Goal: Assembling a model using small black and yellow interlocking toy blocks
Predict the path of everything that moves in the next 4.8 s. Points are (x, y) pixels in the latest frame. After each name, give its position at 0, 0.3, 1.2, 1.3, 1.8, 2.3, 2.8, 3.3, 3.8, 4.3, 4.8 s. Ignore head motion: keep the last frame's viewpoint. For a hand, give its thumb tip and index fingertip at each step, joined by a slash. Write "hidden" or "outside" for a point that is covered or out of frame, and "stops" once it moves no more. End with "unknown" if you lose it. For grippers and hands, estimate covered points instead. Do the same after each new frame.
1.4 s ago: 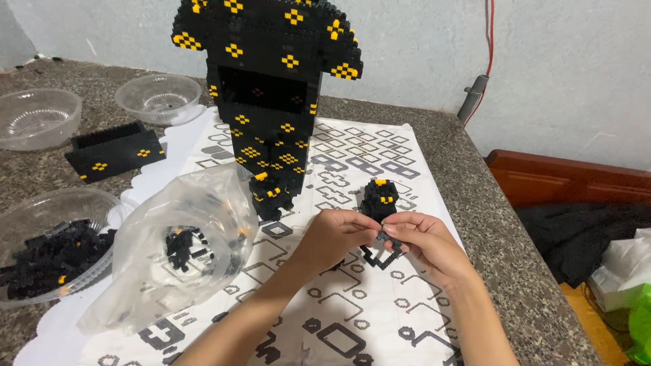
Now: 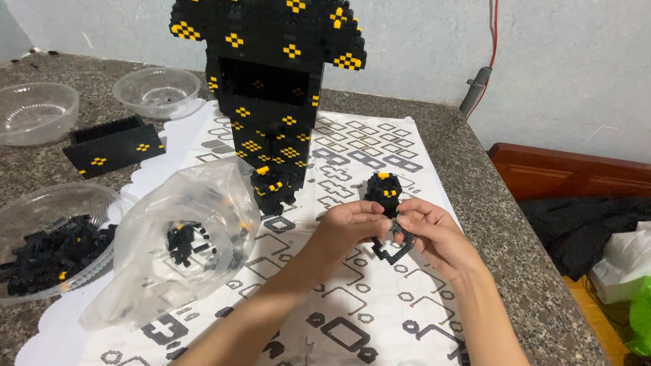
small black block frame assembly: (393, 243) (393, 225) (386, 216) (386, 216) (388, 213) (351, 195) (365, 197) (365, 198) (371, 199) (360, 205) (362, 207)
left hand: (393, 226)/(390, 212) (392, 210)/(389, 203) (373, 202)/(375, 200) (372, 199)/(375, 201) (375, 212)/(374, 205) (347, 192)/(347, 191) (363, 201)/(366, 197) (358, 197)/(365, 190) (357, 194)/(362, 185) (369, 201)/(371, 190) (373, 200)/(373, 192)
right hand: (402, 223)/(399, 209) (409, 211)/(407, 198) (405, 212)/(399, 195) (406, 212)/(400, 195) (410, 208)/(405, 192) (384, 205)/(380, 197) (206, 262)/(192, 262) (187, 251)/(175, 251) (396, 205)/(395, 186) (381, 214)/(380, 199) (382, 215)/(383, 197)

